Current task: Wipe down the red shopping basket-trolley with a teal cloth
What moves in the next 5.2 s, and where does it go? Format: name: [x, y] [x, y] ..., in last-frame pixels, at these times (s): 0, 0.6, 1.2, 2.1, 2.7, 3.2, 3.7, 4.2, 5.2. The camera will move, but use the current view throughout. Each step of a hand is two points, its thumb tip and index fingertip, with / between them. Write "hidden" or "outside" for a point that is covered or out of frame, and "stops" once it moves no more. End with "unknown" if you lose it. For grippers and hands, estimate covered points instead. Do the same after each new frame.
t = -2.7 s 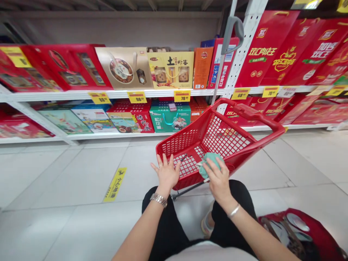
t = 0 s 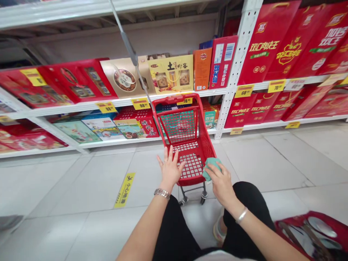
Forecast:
red shopping trolley: [185, 144] [182, 141] [184, 143] [193, 145] [199, 143] [194, 144] [192, 145] [186, 144] [180, 148]
teal cloth: [211, 167] [218, 160] [225, 157] [214, 163] [211, 152] [204, 155] [224, 152] [199, 154] [188, 159]
left hand: [182, 161]/[177, 150] [193, 171]/[190, 159] [183, 149]/[179, 142] [175, 136]/[169, 125] [187, 132]/[177, 123] [183, 134]/[173, 124] [183, 136]/[173, 127] [176, 140]/[168, 129] [170, 147]/[161, 135]
right hand: [216, 177]/[203, 168] [223, 172]/[211, 159] [229, 166]/[219, 156] [223, 172]/[213, 158] [220, 159]/[212, 146] [211, 161]/[203, 152] [231, 161]/[223, 147] [209, 162]/[200, 148] [200, 165]/[190, 152]

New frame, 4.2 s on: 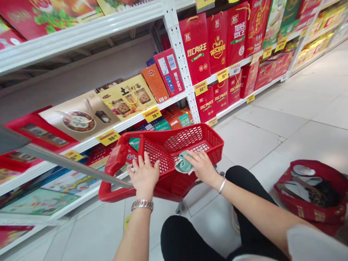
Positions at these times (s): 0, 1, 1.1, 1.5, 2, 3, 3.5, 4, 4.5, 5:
red shopping trolley: [169, 159] [164, 167] [165, 167] [163, 168] [167, 166] [169, 167] [165, 164] [159, 168] [158, 179] [158, 171]
teal cloth: [184, 163] [176, 174] [188, 168] [205, 152] [174, 181] [184, 174] [201, 167] [186, 205] [197, 185] [197, 193]
left hand: [157, 161]/[144, 154] [152, 171]/[140, 163] [152, 172]/[139, 164] [153, 172]/[140, 164] [150, 175]/[138, 166] [152, 174]/[141, 165] [140, 168]/[135, 161] [163, 174]/[154, 170] [160, 183]/[149, 176] [179, 185]/[165, 176]
right hand: [197, 166]/[183, 157] [189, 174]/[174, 166] [202, 168]/[186, 160] [216, 156]/[202, 146] [184, 177]/[171, 173] [196, 173]/[180, 169] [211, 168]/[198, 163] [199, 201]/[180, 202] [211, 181]/[191, 186] [201, 186]/[194, 192]

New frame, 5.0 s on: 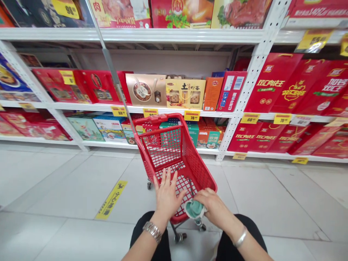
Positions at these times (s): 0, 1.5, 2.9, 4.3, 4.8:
red shopping trolley: [173, 163] [185, 162] [176, 165] [174, 164] [170, 164]
teal cloth: [195, 209] [221, 154] [206, 161] [229, 172] [213, 162]
left hand: [183, 188]/[176, 171] [169, 182]/[167, 170] [156, 188]/[157, 176] [166, 167]/[166, 160] [167, 167]/[168, 165]
right hand: [203, 206]/[193, 206] [223, 158]/[216, 150] [210, 164]/[201, 159] [237, 181]/[225, 168] [219, 170]/[211, 159]

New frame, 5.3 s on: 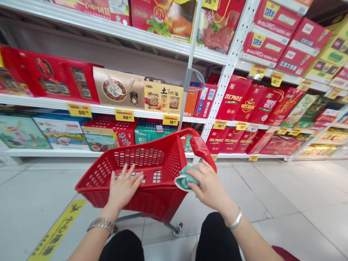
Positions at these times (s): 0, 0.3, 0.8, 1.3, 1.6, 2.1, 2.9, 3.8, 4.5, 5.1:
red shopping trolley: [148, 174] [150, 178] [151, 181] [157, 171] [160, 172] [156, 187] [163, 246] [155, 229] [159, 247] [154, 219]
teal cloth: [188, 178] [172, 204] [188, 193] [178, 178] [194, 158] [182, 177] [232, 230] [180, 221] [154, 230] [171, 210]
left hand: [140, 178]/[142, 173] [129, 176]/[134, 169] [144, 183]/[145, 165] [163, 195]/[150, 164] [151, 178]/[148, 158] [113, 171]/[108, 156] [108, 202]/[113, 176] [57, 208]/[67, 186] unknown
right hand: [189, 182]/[184, 174] [179, 217]/[168, 202] [192, 206]/[183, 187] [183, 183]/[178, 170] [196, 158]/[193, 155] [184, 178]/[184, 173] [233, 238]/[230, 214] [187, 225]/[177, 216] [158, 235]/[158, 217] [179, 214]/[167, 200]

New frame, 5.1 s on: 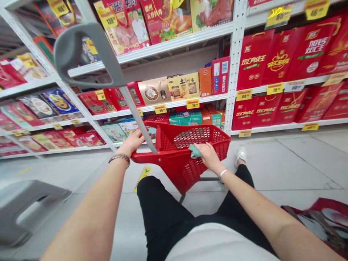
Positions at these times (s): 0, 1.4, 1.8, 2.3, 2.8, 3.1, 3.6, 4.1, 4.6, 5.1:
red shopping trolley: [185, 154] [179, 155] [177, 154] [176, 155] [176, 156] [174, 157] [177, 151] [182, 145] [177, 146] [176, 146]
teal cloth: [195, 151] [193, 150] [184, 155] [182, 154] [171, 152] [198, 149] [213, 147] [200, 155] [198, 170] [197, 161]
left hand: [147, 134]/[147, 131] [166, 154]/[158, 144] [168, 154]/[158, 145] [167, 153]/[157, 146] [165, 156]/[156, 146] [167, 155]/[157, 146] [166, 148]/[159, 140] [178, 144]/[175, 145] [166, 142]/[163, 138] [183, 150]/[179, 147]
right hand: [201, 154]/[192, 145] [197, 153]/[191, 140] [188, 154]/[182, 146] [187, 157]/[182, 146] [179, 158]/[171, 147] [205, 152]/[197, 144] [217, 149]/[210, 141] [207, 158]/[201, 148] [208, 171]/[195, 163] [205, 165]/[195, 153]

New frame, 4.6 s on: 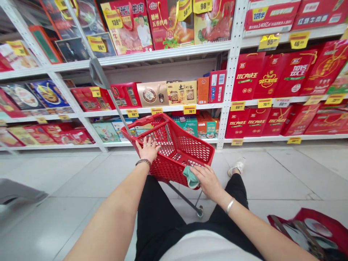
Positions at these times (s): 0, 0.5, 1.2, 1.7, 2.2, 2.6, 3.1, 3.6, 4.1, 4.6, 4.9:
red shopping trolley: [171, 151] [171, 150] [163, 156] [162, 158] [166, 154] [172, 152] [174, 159] [177, 160] [174, 155] stops
teal cloth: [191, 176] [190, 167] [174, 184] [192, 174] [193, 171] [184, 170] [175, 184] [196, 181] [175, 184] [191, 176] [182, 181]
left hand: [160, 146]/[158, 142] [177, 155]/[173, 151] [161, 159]/[161, 160] [175, 162]/[166, 157] [180, 164]/[176, 157] [168, 156]/[163, 149] [161, 164]/[153, 157] [170, 171]/[160, 162] [164, 168]/[159, 159] [165, 167]/[159, 157] [162, 165]/[159, 155]
right hand: [201, 178]/[188, 169] [198, 172]/[189, 158] [186, 187]/[172, 176] [200, 176]/[187, 169] [200, 170]/[190, 165] [193, 172]/[181, 165] [184, 188]/[170, 181] [207, 182]/[193, 177] [185, 187]/[171, 181] [199, 177]/[187, 173] [191, 181]/[179, 178]

